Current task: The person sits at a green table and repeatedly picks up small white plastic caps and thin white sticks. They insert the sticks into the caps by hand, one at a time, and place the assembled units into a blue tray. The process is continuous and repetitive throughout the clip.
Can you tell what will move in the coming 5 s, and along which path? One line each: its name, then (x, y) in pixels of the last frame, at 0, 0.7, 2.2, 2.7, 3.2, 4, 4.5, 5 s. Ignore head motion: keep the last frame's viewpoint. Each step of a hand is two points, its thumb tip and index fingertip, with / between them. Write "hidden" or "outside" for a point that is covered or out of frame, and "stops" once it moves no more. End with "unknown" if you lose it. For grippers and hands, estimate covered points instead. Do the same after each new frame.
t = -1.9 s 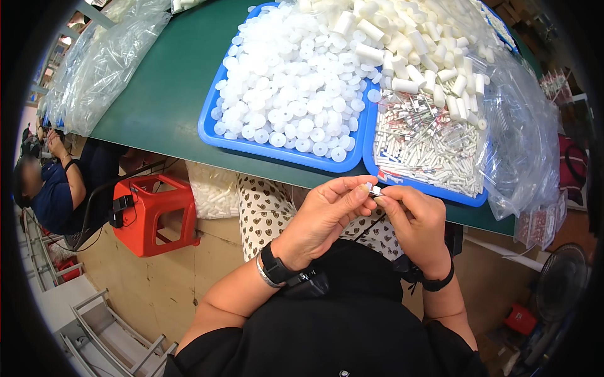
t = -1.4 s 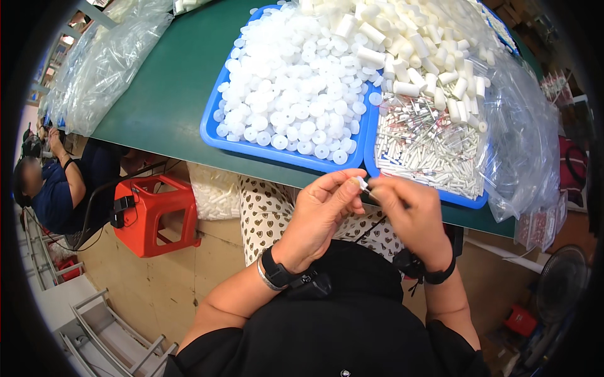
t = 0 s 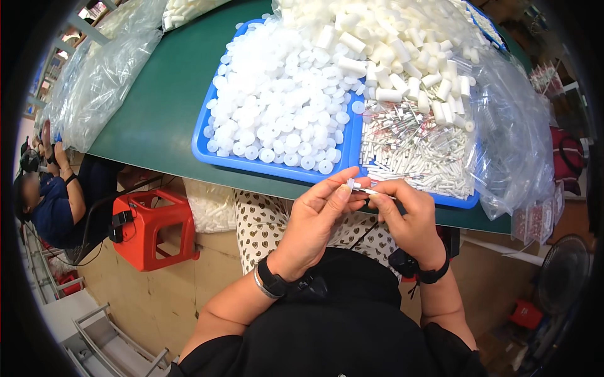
translucent white disc cap: (350, 185) (349, 194) (363, 202) (348, 205) (338, 205) (336, 203) (348, 221) (347, 209)
thin white stick with wires: (359, 188) (365, 206) hidden hidden (377, 218) (374, 201) hidden hidden
white foam cylinder: (438, 112) (435, 110) (373, 215) (364, 216) (357, 211) (354, 202) (362, 223) (359, 211)
clear plastic tube housing: hidden hidden hidden hidden hidden (379, 204) (370, 224) (365, 212)
small white sleeve: (370, 191) (362, 204) hidden hidden hidden hidden hidden hidden
left hand: (346, 187)/(355, 171) (343, 192)/(356, 182) (358, 204)/(369, 189) (359, 215)/(360, 199) (355, 203)/(363, 205) (358, 201)/(359, 193) (373, 233)/(383, 195) (346, 196)/(374, 182)
right hand: (376, 194)/(375, 191) (436, 118)/(445, 113) (382, 214)/(384, 208) (450, 157)/(447, 143) (448, 156)/(451, 140) (373, 220)/(377, 199) (362, 229)/(360, 214) (358, 216)/(360, 200)

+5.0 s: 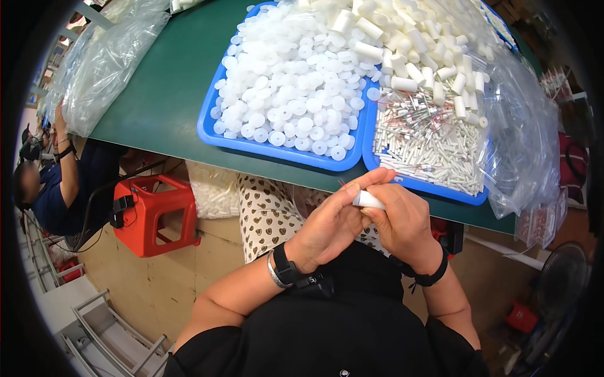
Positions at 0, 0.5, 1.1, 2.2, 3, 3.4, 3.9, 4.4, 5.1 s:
translucent white disc cap: (358, 198) (356, 191) (353, 188) (329, 210) hidden hidden hidden hidden hidden
white foam cylinder: (371, 201) (370, 198) (366, 196) (340, 215) hidden hidden hidden hidden hidden
clear plastic tube housing: (377, 203) (375, 201) (371, 200) (344, 216) hidden hidden hidden hidden hidden
translucent white disc cap: hidden hidden hidden hidden (341, 149) (369, 171) (372, 175) (376, 179) (372, 181)
thin white stick with wires: hidden hidden hidden hidden (436, 155) (440, 162) (402, 193) (400, 190) (378, 185)
left hand: (358, 184)/(386, 172) (345, 173)/(382, 169) (339, 179)/(372, 166) (309, 181)/(322, 178) (338, 154)/(339, 141) (359, 161)/(374, 161) (357, 162)/(380, 168) (365, 171)/(379, 170) (361, 175)/(376, 172)
right hand: (368, 206)/(372, 190) (361, 204)/(370, 185) (359, 200)/(363, 189) (338, 225)/(345, 207) (440, 162)/(444, 158) (443, 170)/(450, 166) (410, 199)/(417, 197) (409, 198)/(415, 193) (386, 190)/(387, 190)

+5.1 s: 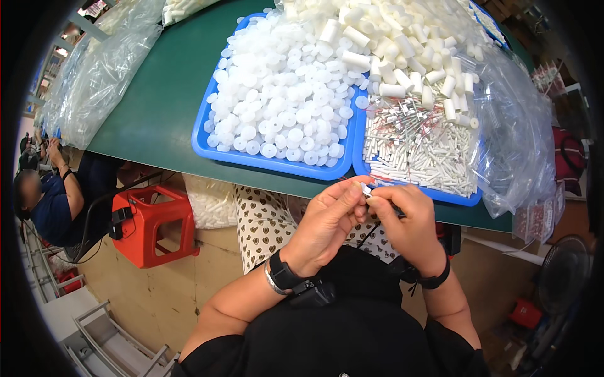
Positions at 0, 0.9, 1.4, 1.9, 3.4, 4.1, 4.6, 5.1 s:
translucent white disc cap: (363, 188) (346, 173) (347, 171) (358, 178) (366, 201) (346, 208) (340, 194) (337, 200)
thin white stick with wires: (369, 192) (368, 179) (369, 177) (367, 184) (392, 227) (376, 232) (382, 207) (377, 200)
white foam cylinder: hidden hidden hidden hidden (377, 212) (361, 219) (362, 201) (358, 199)
clear plastic tube housing: hidden hidden hidden hidden hidden hidden (402, 201) (383, 204)
small white sleeve: hidden (394, 170) (393, 183) (369, 186) hidden hidden hidden hidden
left hand: (351, 182)/(367, 179) (341, 173)/(351, 160) (342, 173)/(349, 156) (353, 180)/(361, 163) (358, 201)/(369, 192) (363, 205)/(368, 205) (354, 185)/(363, 193) (359, 199)/(361, 190)
right hand: (377, 196)/(379, 197) (399, 176)/(401, 167) (397, 188)/(400, 181) (380, 187)/(376, 181) (387, 209)/(383, 206) (470, 149)/(481, 141) (402, 215)/(406, 193) (379, 218)/(380, 200)

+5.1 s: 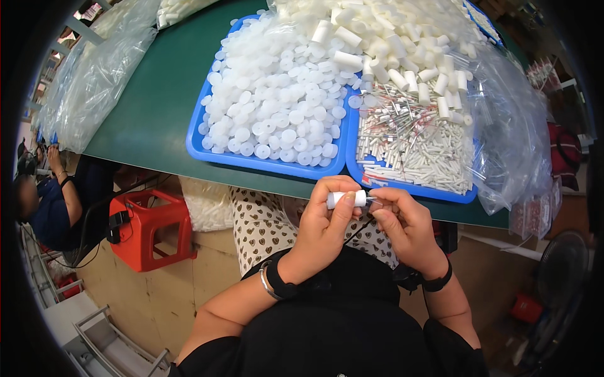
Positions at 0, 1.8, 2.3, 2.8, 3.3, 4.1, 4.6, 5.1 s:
translucent white disc cap: (331, 200) (341, 206) (340, 197) (334, 219) hidden hidden hidden hidden
white foam cylinder: (352, 199) (351, 212) (347, 203) (337, 221) hidden hidden hidden hidden
clear plastic tube housing: (377, 203) (355, 216) (350, 207) hidden hidden hidden hidden hidden
translucent white disc cap: hidden hidden hidden hidden hidden (311, 153) (355, 192) (357, 192)
thin white stick with wires: hidden hidden hidden hidden hidden (423, 166) (399, 186) (400, 188)
left hand: (352, 199)/(355, 189) (334, 189)/(370, 180) (324, 188)/(359, 179) (326, 205)/(349, 201) (302, 187)/(301, 173) (313, 161)/(312, 151) (345, 185)/(349, 187) (343, 183)/(351, 185)
right hand: (374, 217)/(374, 199) (347, 216)/(351, 201) (350, 205)/(339, 210) (336, 223)/(332, 227) (358, 216)/(363, 196) (415, 169)/(415, 161) (389, 192)/(391, 183) (388, 193)/(391, 183)

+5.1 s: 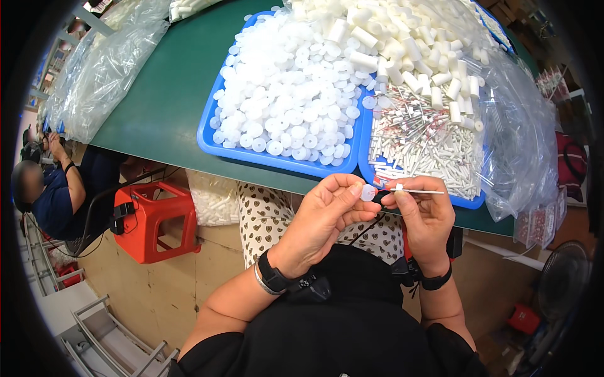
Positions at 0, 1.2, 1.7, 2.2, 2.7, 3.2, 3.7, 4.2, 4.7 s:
translucent white disc cap: (368, 192) (371, 193) (360, 192) (357, 181) (353, 176) (371, 193) (367, 194) (380, 200) (370, 194)
thin white stick with wires: (412, 190) (376, 195) (374, 209) (376, 192) (374, 186) (385, 203) (382, 210) (393, 217) (404, 213)
white foam cylinder: hidden hidden (468, 122) (468, 122) (468, 122) (468, 122) (466, 121) (406, 192) (387, 205)
small white sleeve: hidden hidden hidden (409, 184) (398, 194) (383, 202) (379, 208) (392, 215) hidden
left hand: (355, 183)/(363, 186) (363, 193)/(380, 187) (351, 185)/(368, 188) (349, 178)/(362, 172) (346, 174)/(358, 165) (364, 192)/(374, 177) (358, 188)/(373, 181) (376, 198)/(389, 189) (365, 195)/(375, 183)
right hand: (399, 195)/(403, 185) (385, 205)/(384, 196) (427, 179)/(429, 171) (415, 186)/(416, 176) (398, 201)/(403, 194) (403, 187)/(395, 184) (467, 129)/(473, 119) (395, 205)/(407, 195) (386, 215)/(392, 202)

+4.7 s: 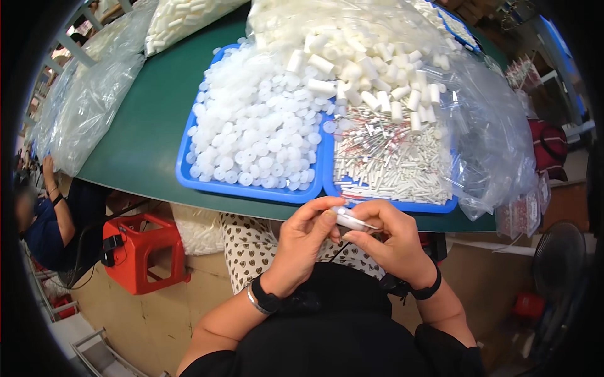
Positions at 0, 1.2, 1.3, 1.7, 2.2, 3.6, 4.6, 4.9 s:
translucent white disc cap: (337, 213) (316, 220) (317, 220) (318, 228) (332, 236) (319, 224) hidden hidden
thin white stick with wires: (372, 227) (354, 228) (355, 227) (353, 220) hidden hidden hidden hidden
white foam cylinder: (352, 221) (334, 224) (335, 224) (333, 225) (342, 237) (328, 230) hidden hidden
clear plastic tube housing: hidden (392, 214) (363, 233) (358, 223) (350, 239) (336, 232) hidden hidden
left hand: (332, 215)/(341, 202) (331, 211)/(343, 218) (333, 213)/(343, 217) (338, 227)/(340, 215) (351, 239)/(359, 204) (303, 211)/(340, 199) (306, 235)/(326, 251) (319, 220)/(326, 212)
right hand: (354, 231)/(359, 218) (399, 220)/(404, 203) (368, 241)/(371, 222) (349, 235)/(354, 218) (337, 245)/(340, 231) (322, 234)/(328, 223) (317, 244)/(322, 233) (379, 179)/(387, 178)

